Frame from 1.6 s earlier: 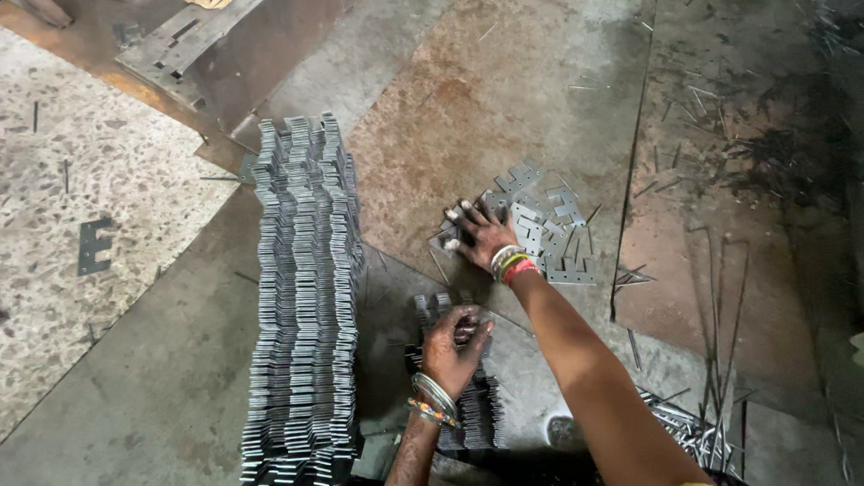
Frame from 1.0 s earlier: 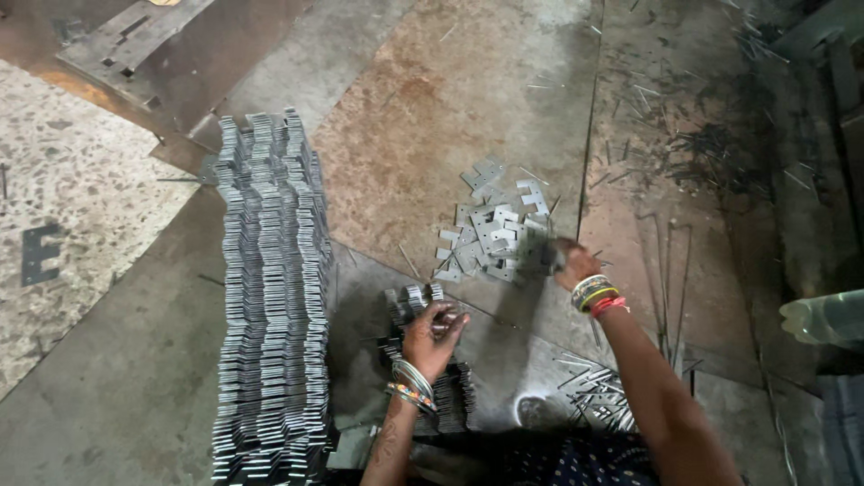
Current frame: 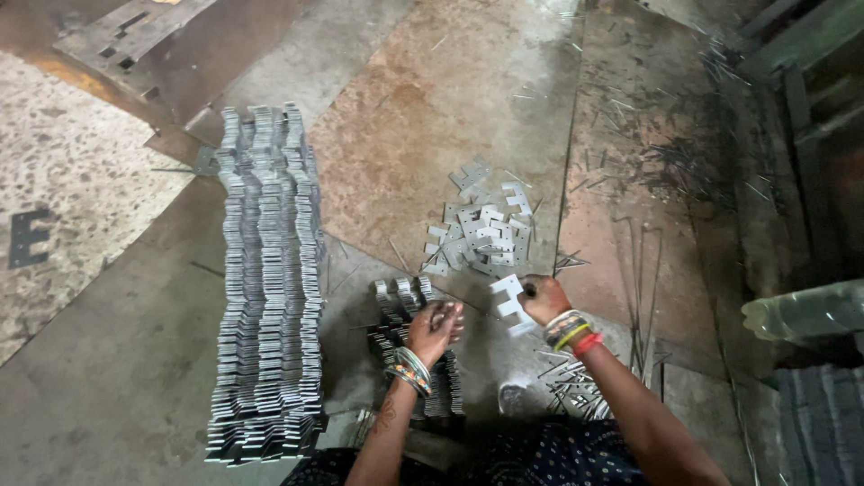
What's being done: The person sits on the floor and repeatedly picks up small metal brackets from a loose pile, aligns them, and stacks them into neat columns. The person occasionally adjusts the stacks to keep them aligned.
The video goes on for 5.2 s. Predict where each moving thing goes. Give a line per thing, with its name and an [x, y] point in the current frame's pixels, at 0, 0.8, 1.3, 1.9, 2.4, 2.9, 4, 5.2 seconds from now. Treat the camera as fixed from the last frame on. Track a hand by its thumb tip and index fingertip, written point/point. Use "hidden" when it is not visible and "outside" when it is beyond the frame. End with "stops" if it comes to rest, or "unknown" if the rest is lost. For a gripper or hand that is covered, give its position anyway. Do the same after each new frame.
E-shaped metal bracket: [513, 305] [446, 310] [445, 312] [446, 310] hidden hidden hidden hidden
E-shaped metal bracket: hidden [500, 269] [504, 285] [509, 289] [448, 314] [449, 317] hidden hidden
left hand: [460, 306]/[458, 306] [437, 285]/[450, 295] [445, 289]/[452, 294] [455, 299]/[456, 296] [455, 305]/[455, 299] [457, 305]/[456, 301] [443, 287]/[453, 288] [446, 285]/[470, 294]
right hand: [517, 293]/[513, 283] [511, 263]/[521, 249] [520, 276]/[538, 273] [529, 295]/[523, 283] [541, 321]/[530, 293] [538, 326]/[531, 306] [518, 321]/[506, 312] [534, 382]/[531, 353]

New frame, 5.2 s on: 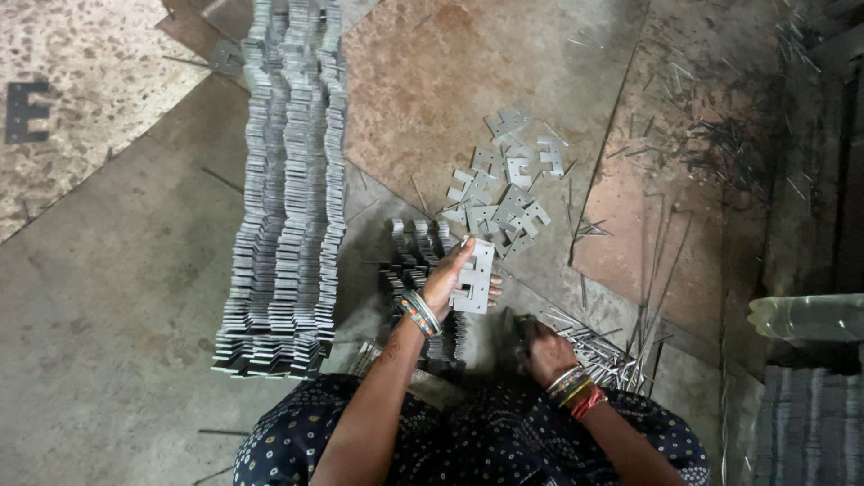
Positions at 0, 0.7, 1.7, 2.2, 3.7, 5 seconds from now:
bunch of E-shaped metal brackets: [473, 277] [466, 285] [455, 277] [462, 277] [455, 277] [455, 270]
left hand: [471, 240]/[490, 254] [477, 253]/[480, 252] [472, 247]/[468, 247] [470, 266]/[466, 248] [459, 234]/[468, 248] [450, 230]/[456, 240]
right hand: [528, 351]/[530, 324] [530, 245]/[526, 220] [541, 276]/[541, 267] [530, 284]/[537, 270] [508, 229]/[510, 215] [530, 248]/[527, 235]

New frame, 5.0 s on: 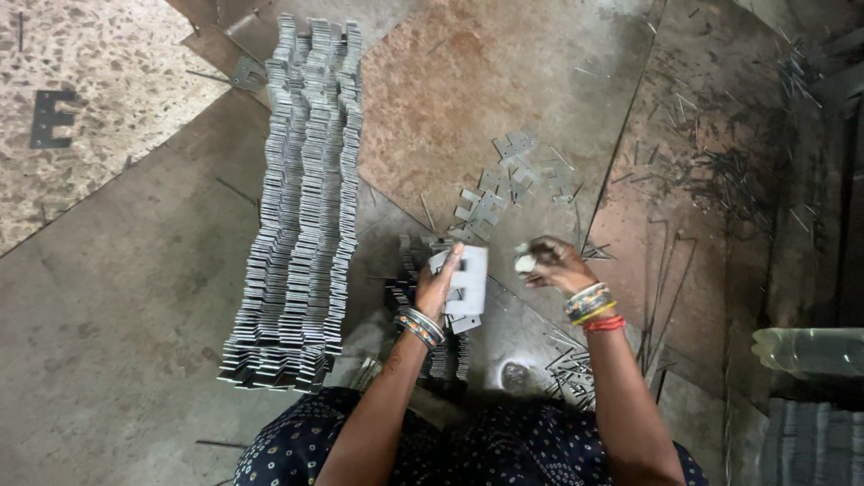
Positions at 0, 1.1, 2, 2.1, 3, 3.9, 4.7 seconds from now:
bunch of E-shaped metal brackets: [464, 286] [455, 284] [453, 281] [455, 282] [447, 279] [453, 277] [445, 278]
E-shaped metal bracket: [513, 144] [513, 144] [513, 144] [513, 144] [513, 144] [513, 144] [494, 248]
left hand: [460, 246]/[465, 257] [453, 247]/[449, 245] [442, 244]/[451, 249] [447, 245]/[455, 252] [404, 240]/[456, 251] [442, 238]/[452, 242] [436, 240]/[433, 233]
right hand: [535, 266]/[532, 253] [514, 264]/[507, 245] [527, 282]/[532, 253] [527, 285]/[531, 259] [510, 274]/[510, 248] [504, 191]/[515, 168] [525, 264]/[509, 247]

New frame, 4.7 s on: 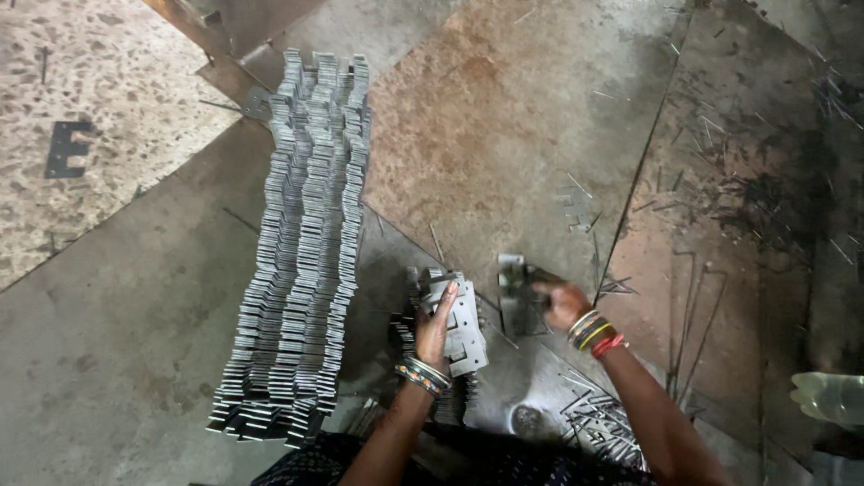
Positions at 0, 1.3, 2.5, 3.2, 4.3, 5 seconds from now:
left hand: [453, 286]/[451, 276] [472, 291]/[473, 294] [475, 290]/[474, 290] [476, 287]/[481, 292] [476, 294]/[479, 285] [482, 308]/[478, 290]
right hand: [547, 302]/[530, 283] [555, 262]/[571, 244] [526, 306]/[531, 291] [559, 348]/[547, 328] [536, 308]/[533, 285] [611, 337]/[599, 323]

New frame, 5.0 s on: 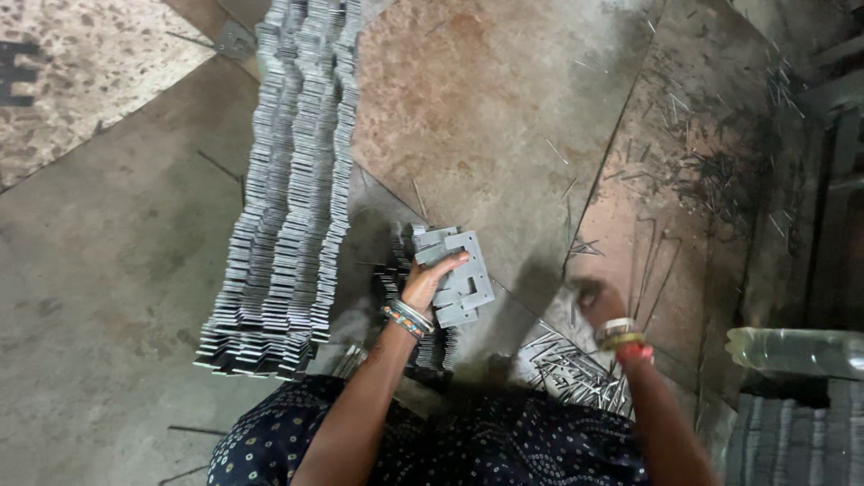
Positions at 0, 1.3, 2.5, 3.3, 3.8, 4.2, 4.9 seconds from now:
bunch of E-shaped metal brackets: [456, 275] [468, 277] [533, 325] [518, 319] [513, 318] [520, 315] [521, 316]
left hand: [463, 262]/[459, 246] [475, 265]/[467, 248] [549, 335]/[531, 313] [490, 272]/[498, 271] [493, 274]/[498, 266] [502, 277]/[503, 270] [512, 302]/[507, 298]
right hand: [581, 297]/[571, 283] [535, 302]/[530, 277] [537, 345]/[547, 309] [524, 346]/[569, 302] [526, 347]/[560, 305] [530, 340]/[560, 299] [531, 340]/[557, 299]

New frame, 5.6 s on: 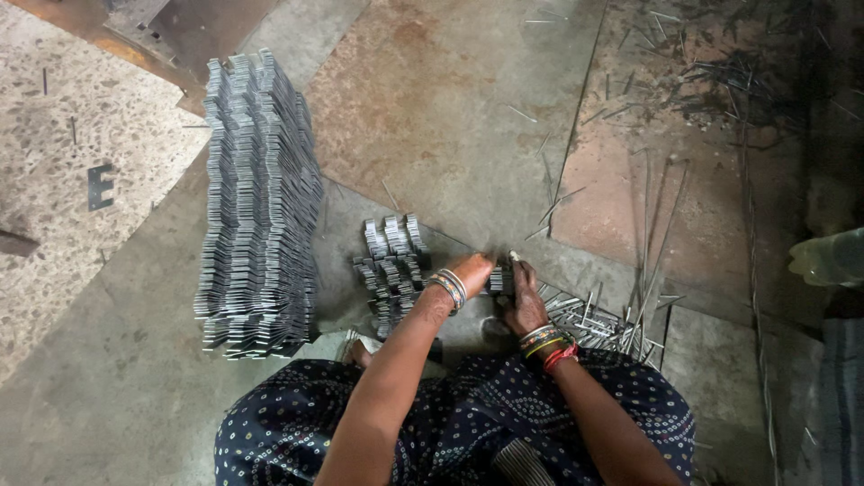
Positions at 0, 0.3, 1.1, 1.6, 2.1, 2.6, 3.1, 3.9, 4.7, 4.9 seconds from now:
bunch of E-shaped metal brackets: [497, 279] [496, 279] [498, 279] [497, 278] [496, 273] [487, 281] [471, 260] [455, 244] [479, 210] [445, 199]
left hand: [481, 272]/[486, 269] [484, 274]/[489, 267] [480, 273]/[484, 270] [481, 277]/[486, 269] [486, 254]/[482, 246] [442, 244]/[466, 232] [420, 328]/[410, 308] [431, 259]/[397, 227] [403, 215]/[384, 222] [410, 225]/[390, 230]
right hand: [505, 300]/[516, 255] [507, 301]/[516, 254] [507, 300]/[518, 254] [504, 298]/[516, 252] [506, 296]/[517, 251] [499, 297]/[501, 258] [481, 284]/[489, 246] [456, 264]/[475, 228] [477, 234]/[494, 196] [449, 220]/[460, 185]

